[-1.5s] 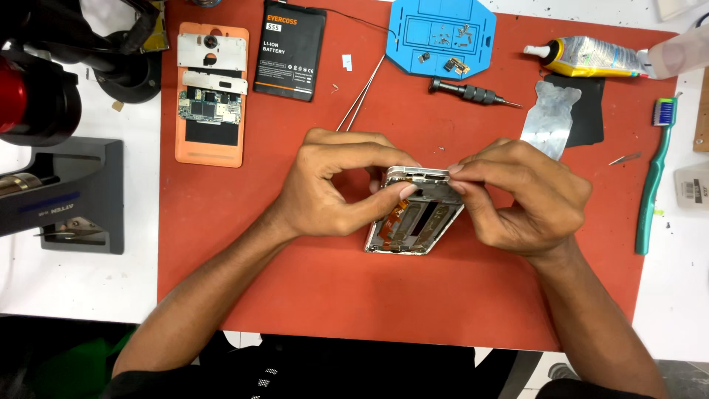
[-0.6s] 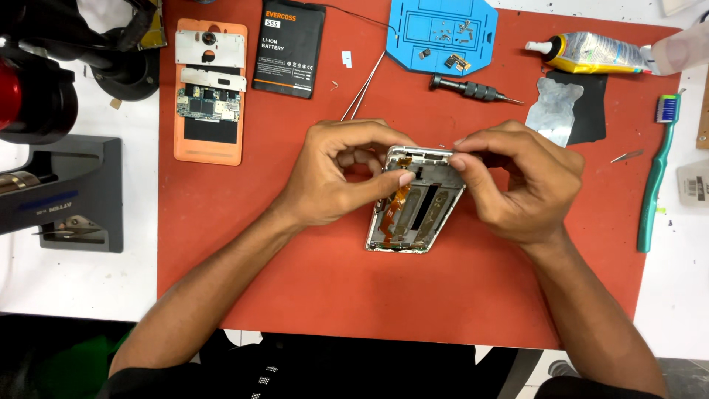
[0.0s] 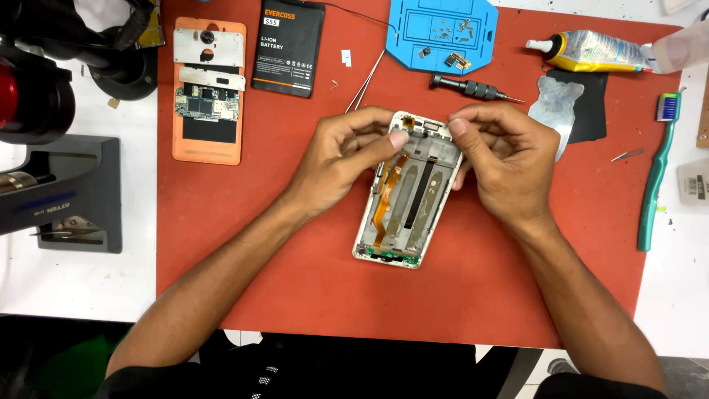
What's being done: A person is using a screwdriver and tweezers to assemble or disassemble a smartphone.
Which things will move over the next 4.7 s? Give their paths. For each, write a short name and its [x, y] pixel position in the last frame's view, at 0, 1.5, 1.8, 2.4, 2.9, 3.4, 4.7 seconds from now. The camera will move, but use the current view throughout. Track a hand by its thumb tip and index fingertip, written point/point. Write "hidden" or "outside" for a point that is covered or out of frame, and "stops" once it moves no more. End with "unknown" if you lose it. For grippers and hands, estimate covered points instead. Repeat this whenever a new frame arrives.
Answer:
white smartphone frame with orange flex cable: [409, 190] [423, 157] [418, 158] [419, 159] [433, 164] [438, 169] [474, 165]
left hand: [403, 138]/[414, 132] [398, 154]/[401, 125] [391, 156]/[384, 142] [388, 154]/[383, 145] [403, 154]/[398, 140] [403, 151]/[403, 135] [422, 277]/[451, 149]
right hand: [453, 122]/[456, 122] [450, 115]/[459, 91] [438, 117]/[452, 88] [445, 114]/[459, 92] [453, 111]/[464, 96] [459, 111]/[471, 100] [527, 113]/[564, 99]

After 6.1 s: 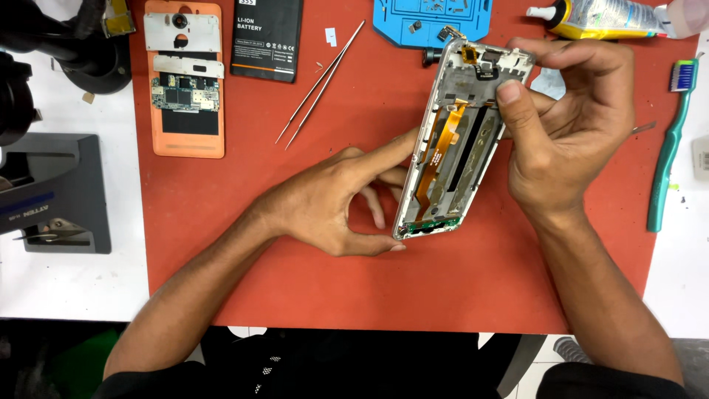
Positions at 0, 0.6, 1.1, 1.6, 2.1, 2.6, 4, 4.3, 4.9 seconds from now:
white smartphone frame with orange flex cable: [460, 142] [457, 137] [456, 133] [456, 152] [457, 154] [439, 136] [420, 136] [409, 156] [407, 159]
dark precision screwdriver: [434, 57] [434, 57] [434, 57] [434, 57] [434, 57] [434, 57] [434, 57] [434, 57] [471, 60]
left hand: [402, 244]/[436, 120] [398, 233]/[429, 117] [393, 223]/[437, 125] [429, 240]/[449, 122] [433, 237]/[452, 121] [390, 169]/[419, 131] [383, 136]/[389, 67] [404, 170]/[398, 71] [401, 152]/[397, 89]
right hand: [512, 76]/[556, 62] [511, 75]/[555, 67] [511, 76]/[552, 63] [472, 135]/[493, 65] [465, 127]/[488, 64] [486, 89]/[505, 56] [460, 90]/[481, 59] [433, 101]/[440, 73] [482, 68]/[469, 67]

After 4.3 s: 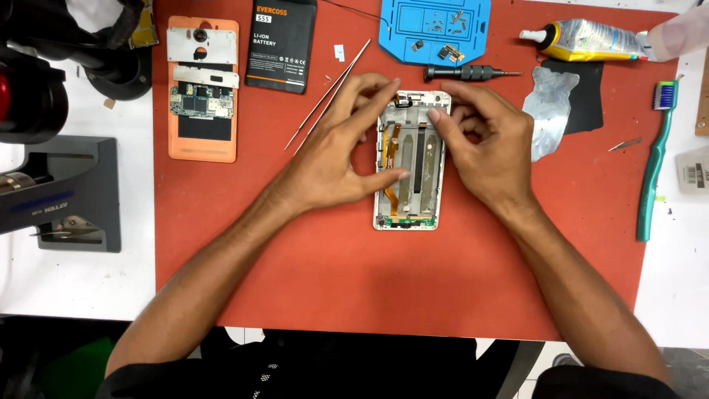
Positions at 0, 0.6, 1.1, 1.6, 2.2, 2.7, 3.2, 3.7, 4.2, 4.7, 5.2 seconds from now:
dark precision screwdriver: [472, 73] [469, 73] [468, 81] [459, 107] [403, 145] [394, 151] [392, 157] [396, 152] [398, 150] [396, 154] [395, 156]
left hand: [407, 174]/[402, 82] [404, 158]/[401, 100] [374, 185]/[393, 91] [379, 230]/[393, 97] [381, 224]/[396, 97] [383, 227]/[394, 95] [376, 246]/[394, 95] [382, 240]/[396, 97] [383, 241]/[394, 96] stops
right hand: [434, 111]/[441, 85] [479, 82]/[468, 80] [479, 74]/[471, 66] [446, 117]/[520, 59] [397, 159]/[433, 129] [375, 180]/[412, 145] [412, 158]/[400, 151] [409, 153]/[422, 142] [411, 148]/[424, 134] [407, 157]/[421, 147] [402, 158]/[410, 149]

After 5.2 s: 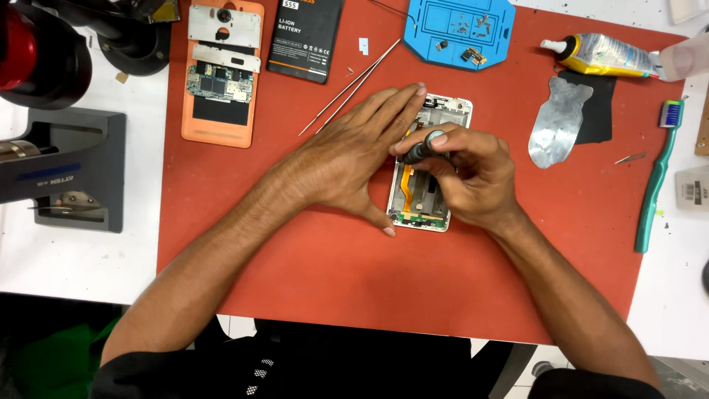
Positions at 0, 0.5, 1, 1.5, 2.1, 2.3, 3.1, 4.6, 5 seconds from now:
dark precision screwdriver: [419, 152] [417, 146] [415, 136] [424, 135] [429, 131] [428, 130] [458, 99] [501, 78] [499, 81]
left hand: [394, 243]/[421, 94] [396, 223]/[425, 96] [399, 222]/[424, 92] [394, 233]/[425, 90] [408, 196]/[424, 94] [410, 192]/[428, 92] [416, 150]/[397, 143] [436, 14]/[422, 29] [406, 112]/[383, 122]
right hand: [424, 155]/[437, 145] [410, 154]/[435, 137] [415, 142]/[430, 123] [429, 139]/[452, 120] [428, 143]/[459, 112] [412, 150]/[456, 111] [439, 116]/[506, 57] [482, 85]/[561, 46] [485, 85]/[560, 47]

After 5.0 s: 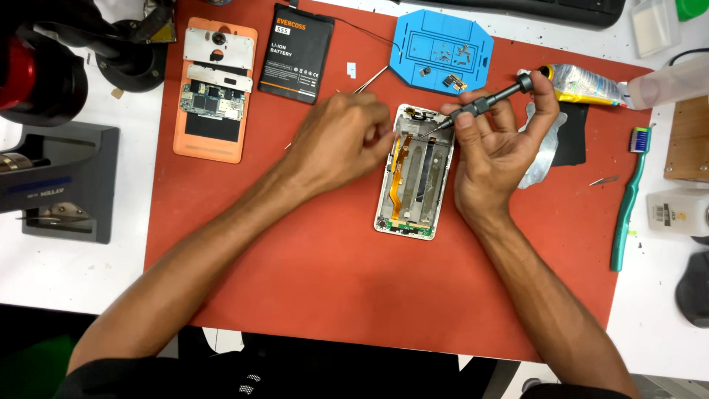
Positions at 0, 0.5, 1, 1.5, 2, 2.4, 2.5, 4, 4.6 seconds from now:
dark precision screwdriver: [476, 107] [473, 106] [469, 106] [468, 107] [465, 108] [464, 107] [464, 107] [465, 121] [447, 141]
thin white plastic strip: hidden [376, 200] [376, 198] [371, 202] [347, 175] hidden hidden [269, 130] [269, 130]
left hand: [391, 133]/[369, 141] [375, 211]/[376, 167] [380, 203]/[377, 167] [374, 193]/[371, 174] [359, 147]/[365, 143] [275, 106]/[267, 116] [274, 106]/[267, 114] [409, 205]/[403, 117] [403, 171]/[393, 124]
right hand: [463, 111]/[531, 79] [461, 112]/[523, 75] [457, 112]/[517, 71] [456, 114]/[515, 71] [454, 117]/[512, 67] [453, 116]/[509, 67] [453, 117]/[509, 66] [445, 125]/[509, 83] [423, 155]/[481, 106]

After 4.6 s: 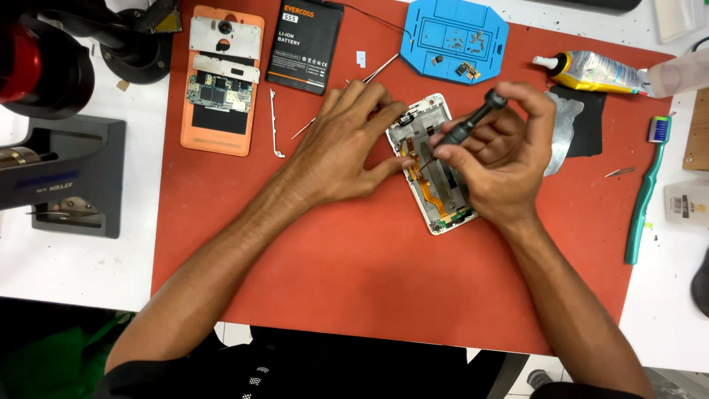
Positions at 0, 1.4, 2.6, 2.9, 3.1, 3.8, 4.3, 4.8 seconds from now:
dark precision screwdriver: [460, 133] [467, 163] [459, 175] [455, 177] [454, 174] [446, 181] [453, 193] [450, 187]
metal tweezers: [354, 89] [354, 89] [359, 85] [362, 87] [360, 82] [395, 80] [583, 119] [579, 135]
left hand: [414, 163]/[404, 116] [395, 181]/[413, 104] [399, 189]/[414, 109] [370, 160]/[401, 105] [360, 112]/[349, 94] [356, 89]/[368, 72] [546, 114]/[533, 118] [559, 121]/[546, 110]
right hand: [434, 147]/[496, 96] [445, 169]/[503, 144] [429, 197]/[496, 166] [444, 181]/[487, 172] [452, 180]/[483, 169] [453, 186]/[469, 175] [424, 211]/[476, 197] [450, 182]/[472, 185]

